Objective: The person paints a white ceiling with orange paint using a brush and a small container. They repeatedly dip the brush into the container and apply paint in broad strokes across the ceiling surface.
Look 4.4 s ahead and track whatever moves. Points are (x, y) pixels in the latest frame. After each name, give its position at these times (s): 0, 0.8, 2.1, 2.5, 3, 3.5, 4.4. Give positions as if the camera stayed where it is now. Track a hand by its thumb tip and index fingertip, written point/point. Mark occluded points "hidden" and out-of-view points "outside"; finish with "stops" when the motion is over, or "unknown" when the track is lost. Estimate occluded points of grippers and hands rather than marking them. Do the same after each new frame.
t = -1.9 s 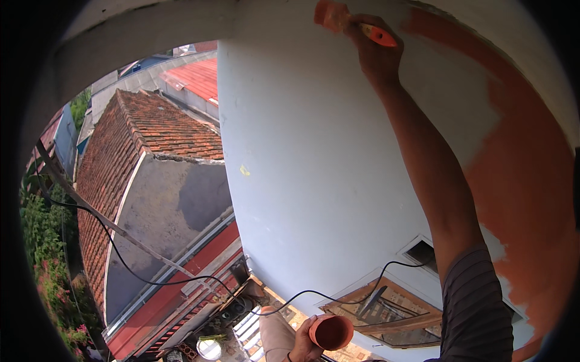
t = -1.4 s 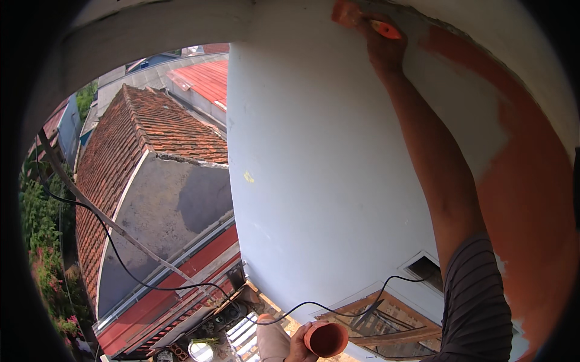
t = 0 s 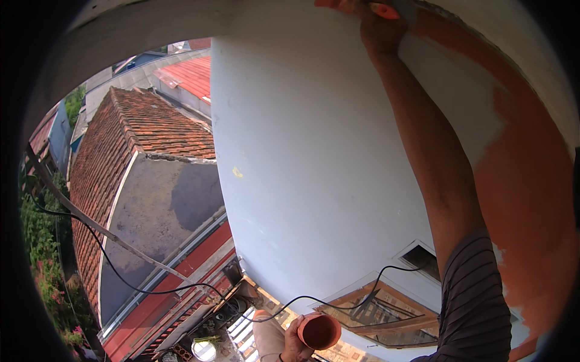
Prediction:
orange-tipped paintbrush: (361, 6) (396, 17) (450, 41) (438, 59) (391, 69) (405, 117) (403, 165)
right hand: (358, 0)/outside (390, 7)/(393, 9) (443, 32)/(452, 26) (437, 51)/(442, 44) (387, 80)/(390, 69) (440, 124)/(429, 120) (445, 176)/(429, 171)

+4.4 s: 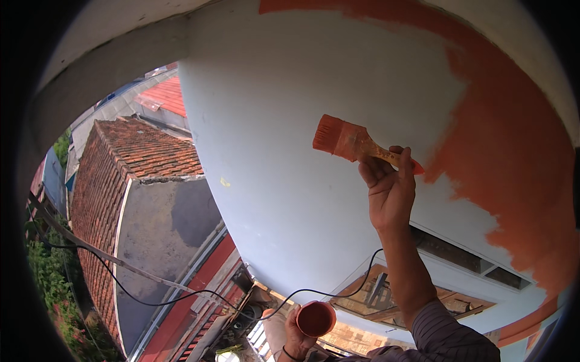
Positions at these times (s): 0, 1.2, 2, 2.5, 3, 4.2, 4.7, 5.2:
orange-tipped paintbrush: (364, 147) (290, 8) (296, 4) (329, 3) (363, 8) (306, 21) (306, 14) (323, 14)
left hand: (294, 306)/(311, 303) (289, 305)/(310, 300) (289, 304)/(311, 299) (293, 305)/(315, 300) (296, 304)/(318, 300) stops
right hand: (410, 150)/(392, 148) (293, 12)/(293, 6) (296, 4)/(298, 3) (326, 5)/(327, 4) (357, 11)/(356, 5) (322, 31)/(319, 32) (318, 24)/(314, 24) (333, 20)/(324, 19)

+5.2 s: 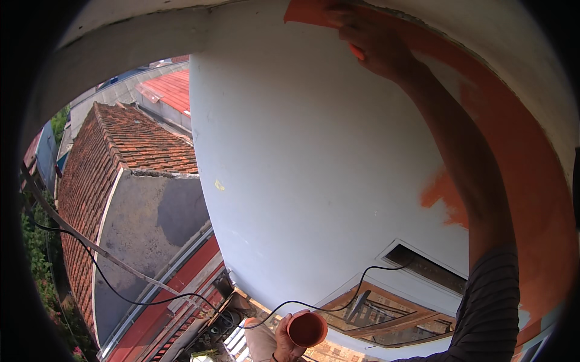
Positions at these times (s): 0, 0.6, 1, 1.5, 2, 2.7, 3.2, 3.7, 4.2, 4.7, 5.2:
orange-tipped paintbrush: (346, 33) (377, 52) (364, 46) (352, 36) (335, 36) (318, 17) (309, 15) (293, 15) (281, 18) (266, 18) (250, 22)
small orange paint container: (307, 329) (308, 331) (310, 330) (302, 330) (301, 331) (294, 331) hidden hidden hidden hidden hidden
left hand: (284, 314)/(306, 312) (286, 315)/(308, 314) (286, 314)/(309, 313) (280, 315)/(303, 313) (280, 315)/(302, 313) (271, 315)/(294, 312) unknown
right hand: (354, 40)/(347, 38) (379, 59)/(377, 56) (363, 56)/(362, 50) (352, 42)/(344, 35) (333, 40)/(333, 34) (326, 25)/(325, 14) (307, 20)/(311, 10) (281, 16)/(289, 9) (272, 20)/(275, 11) (250, 24)/(255, 14) (251, 31)/(238, 23)

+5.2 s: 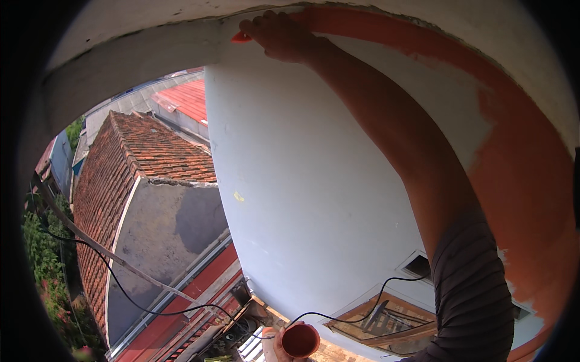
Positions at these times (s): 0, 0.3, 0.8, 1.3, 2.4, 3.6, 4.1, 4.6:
orange-tipped paintbrush: (263, 31) (274, 40) (324, 20) (395, 39) (491, 174) (461, 285) (478, 272) (487, 282)
small orange paint container: hidden hidden (308, 341) (306, 343) (308, 345) (335, 353) (334, 354) (343, 350)
right hand: (265, 40)/(250, 32) (271, 46)/(268, 40) (320, 17)/(325, 14) (384, 39)/(389, 34) (505, 189)/(516, 186) (472, 288)/(472, 284) (483, 278)/(483, 275) (486, 287)/(490, 285)

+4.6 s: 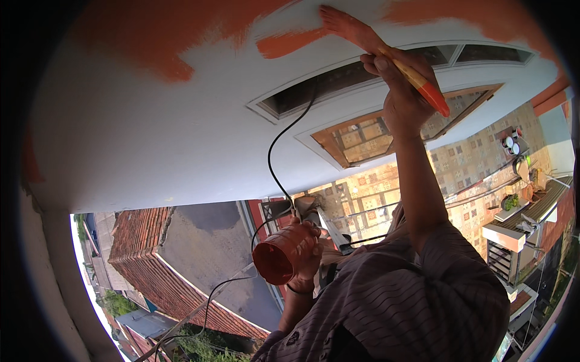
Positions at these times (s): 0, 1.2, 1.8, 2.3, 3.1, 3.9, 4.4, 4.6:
orange-tipped paintbrush: (384, 52) (469, 61) (397, 29) (424, 29) (362, 37) (281, 95) (343, 64) (260, 100)
left hand: (276, 241)/(293, 219) (280, 240)/(294, 220) (275, 245)/(288, 226) (279, 242)/(294, 222) (275, 245)/(292, 225) (274, 244)/(291, 224) (273, 247)/(290, 228) (274, 251)/(288, 231)
right hand: (391, 60)/(398, 50) (455, 60)/(466, 60) (384, 35)/(392, 33) (414, 40)/(422, 38) (355, 50)/(359, 46) (285, 103)/(282, 103) (330, 72)/(329, 72) (257, 113)/(251, 109)

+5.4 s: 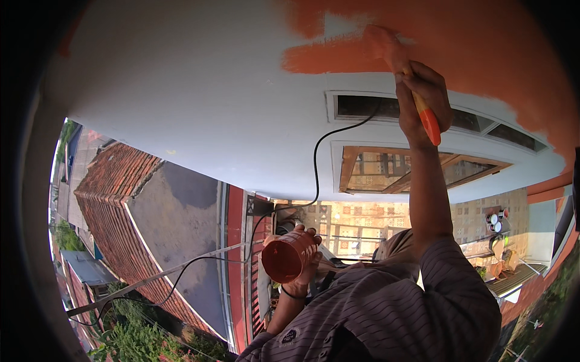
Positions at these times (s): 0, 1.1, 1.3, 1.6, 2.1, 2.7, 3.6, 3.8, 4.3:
orange-tipped paintbrush: (405, 72) (350, 46) (343, 59) (436, 62) (484, 77) (419, 107) (382, 23) (301, 110) outside
small orange paint container: (288, 256) (289, 250) (289, 250) (286, 254) (289, 249) (297, 246) (291, 246) stops
left hand: (278, 243)/(298, 226) (277, 238)/(298, 221) (277, 238)/(298, 221) (277, 240)/(296, 225) (284, 237)/(303, 224) (293, 234)/(317, 222) (281, 237)/(303, 223) (280, 234)/(303, 219) (279, 237)/(297, 221)
right hand: (397, 77)/(402, 79) (347, 56)/(348, 56) (339, 72)/(344, 73) (405, 72)/(407, 72) (458, 74)/(462, 74) (425, 112)/(431, 112) (373, 42)/(380, 42) (309, 117)/(309, 116) outside

